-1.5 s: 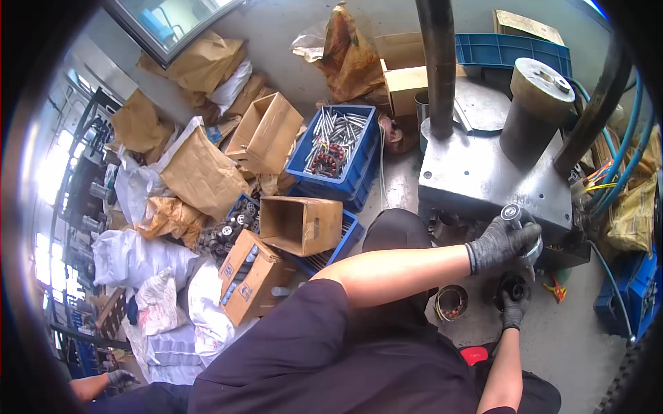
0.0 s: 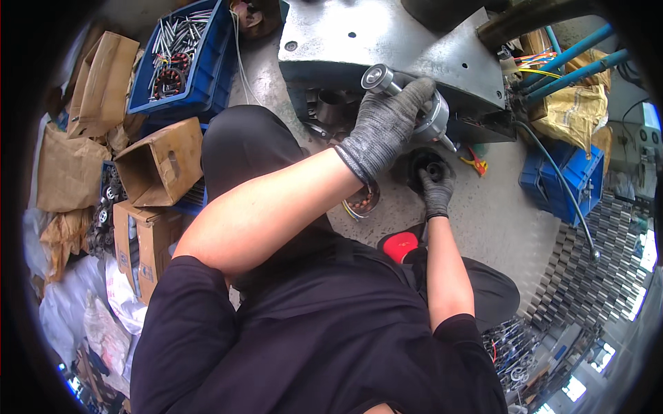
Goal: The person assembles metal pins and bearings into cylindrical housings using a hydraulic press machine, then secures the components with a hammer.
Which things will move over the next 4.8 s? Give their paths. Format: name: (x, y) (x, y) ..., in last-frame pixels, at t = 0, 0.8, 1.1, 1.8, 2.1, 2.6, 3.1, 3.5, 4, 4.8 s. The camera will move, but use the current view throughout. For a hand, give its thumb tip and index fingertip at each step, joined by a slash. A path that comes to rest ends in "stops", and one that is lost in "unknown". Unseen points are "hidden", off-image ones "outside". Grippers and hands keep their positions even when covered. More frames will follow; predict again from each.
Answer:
metal shaft with bearing and end cover: (412, 106) (423, 121) (454, 141) (443, 164) (431, 158) (424, 149) (427, 151) (445, 174) (433, 168) (437, 169)
black cylindrical housing: (428, 170) (427, 173) (423, 172) (416, 174) (410, 167) (412, 164) (414, 165) (417, 178) stops
hammer with wooden handle: hidden hidden hidden (457, 223) (457, 223) (457, 223) (457, 223) (457, 223) (438, 212) (524, 199)
left hand: (431, 84)/(430, 91) (442, 109)/(436, 109) (464, 150)/(456, 139) (456, 175)/(452, 164) (446, 166)/(440, 155) (439, 153)/(434, 144) (442, 156)/(436, 148) (458, 186)/(455, 172) (446, 172)/(441, 158) (445, 170)/(440, 159)
right hand: (418, 172)/(436, 162) (414, 177)/(438, 162) (414, 182)/(440, 166) (427, 173)/(428, 159) (409, 175)/(426, 162) (413, 181)/(434, 171) (415, 182)/(435, 172) (434, 198)/(436, 191) (419, 218)/(422, 217) (485, 205)/(482, 199)

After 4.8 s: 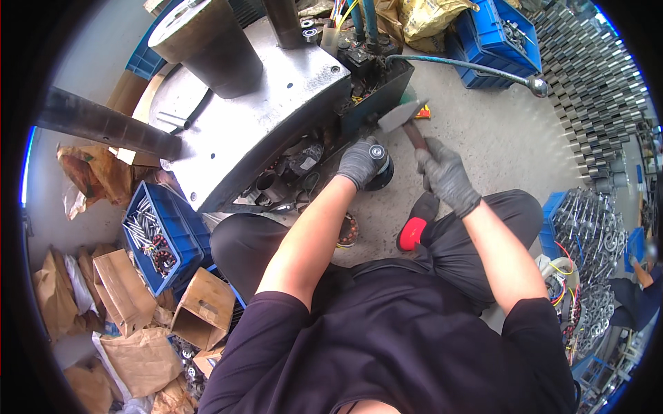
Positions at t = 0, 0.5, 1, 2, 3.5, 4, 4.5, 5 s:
metal shaft with bearing and end cover: (378, 156) (380, 155) (378, 157) (377, 156) (358, 158) (372, 152) (373, 153) (334, 141)
hammer with wooden handle: (410, 128) (405, 150) (395, 148) (391, 147) (406, 159) (422, 143) (445, 165) (430, 151)
left hand: (383, 152)/(375, 147) (390, 152)/(382, 145) (384, 156)/(381, 150) (386, 158)/(385, 134) (375, 158)/(372, 149) (381, 153)/(375, 132) (384, 162)/(370, 143) (349, 136)/(345, 136)
right hand: (417, 155)/(416, 150) (415, 172)/(419, 164) (405, 175)/(415, 170) (402, 175)/(408, 163) (392, 176)/(392, 163) (411, 151)/(409, 149) (425, 177)/(432, 174) (384, 111)/(382, 108)

